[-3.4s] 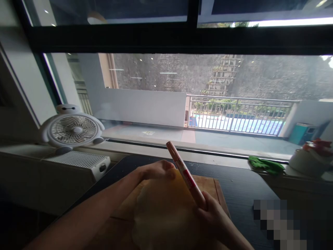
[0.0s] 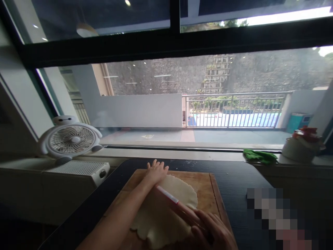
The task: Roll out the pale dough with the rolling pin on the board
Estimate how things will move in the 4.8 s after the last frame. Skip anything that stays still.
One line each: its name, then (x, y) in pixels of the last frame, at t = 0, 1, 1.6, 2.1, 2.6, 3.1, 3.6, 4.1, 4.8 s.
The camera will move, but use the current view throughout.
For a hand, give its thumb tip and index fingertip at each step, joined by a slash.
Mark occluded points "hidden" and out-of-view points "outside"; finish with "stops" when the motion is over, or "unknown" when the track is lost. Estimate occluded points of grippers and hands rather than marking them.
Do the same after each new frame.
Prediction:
wooden rolling pin with red label: (176, 203) (155, 198) (119, 225) (111, 223) (123, 199) (128, 194) (126, 204) (127, 194) (132, 187)
left hand: (167, 166)/(164, 164) (136, 202)/(140, 195) (113, 232)/(119, 210) (117, 218)/(122, 203) (125, 200)/(129, 190) (139, 194)/(142, 184) (141, 203)/(144, 190) (141, 186)/(142, 190) (147, 174)/(148, 174)
right hand: (196, 230)/(194, 211) (177, 200)/(172, 188) (142, 196)/(141, 186) (132, 183)/(135, 176) (141, 174)/(148, 172) (149, 179)/(157, 175) (150, 197)/(158, 182) (147, 185)/(152, 176) (151, 174)/(156, 173)

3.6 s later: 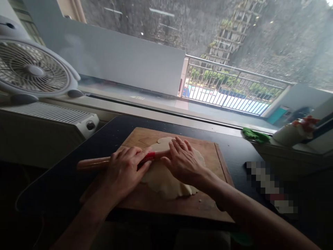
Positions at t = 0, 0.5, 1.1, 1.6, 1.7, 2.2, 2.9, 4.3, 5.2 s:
wooden rolling pin with red label: (133, 160) (133, 150) (135, 145) (141, 139) (135, 141) (139, 143) (139, 142) (140, 142) (143, 145)
left hand: (150, 161)/(152, 149) (149, 145)/(148, 149) (152, 133)/(151, 134) (153, 129)/(152, 128) (151, 127)/(148, 128) (149, 132)/(146, 134) (149, 128)/(147, 127) (149, 130)/(147, 128) (153, 140)/(154, 137)
right hand: (164, 157)/(168, 144) (157, 144)/(160, 136) (159, 134)/(162, 135) (160, 130)/(166, 129) (159, 129)/(165, 130) (159, 136)/(163, 140) (159, 128)/(163, 132) (160, 129)/(164, 132) (167, 139)/(168, 141)

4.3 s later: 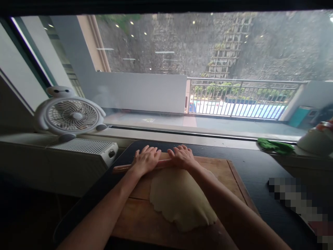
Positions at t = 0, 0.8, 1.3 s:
wooden rolling pin with red label: (152, 165) (155, 169) (196, 171)
left hand: (160, 153)/(158, 151) (164, 163)/(164, 159) (180, 145)/(178, 148)
right hand: (169, 151)/(173, 153) (176, 161)/(178, 162) (220, 193)/(220, 193)

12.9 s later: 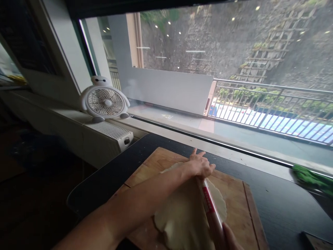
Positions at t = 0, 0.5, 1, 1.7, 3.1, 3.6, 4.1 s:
wooden rolling pin with red label: (209, 201) (210, 202) (230, 184) (212, 167) (189, 198) (178, 206) (184, 200)
left hand: (215, 165)/(209, 168) (227, 165)/(222, 161) (187, 163)/(181, 163) (187, 174)/(192, 174) (188, 160)/(188, 158) (170, 173)/(178, 164) (175, 166)/(179, 161)

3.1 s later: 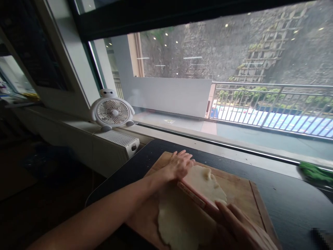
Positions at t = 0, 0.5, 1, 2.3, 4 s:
wooden rolling pin with red label: (198, 198) (189, 206) (193, 200) (194, 182) (192, 196)
left hand: (195, 162)/(194, 160) (179, 175)/(185, 167) (183, 168)/(186, 163) (183, 168)/(183, 162) (183, 181)/(185, 174)

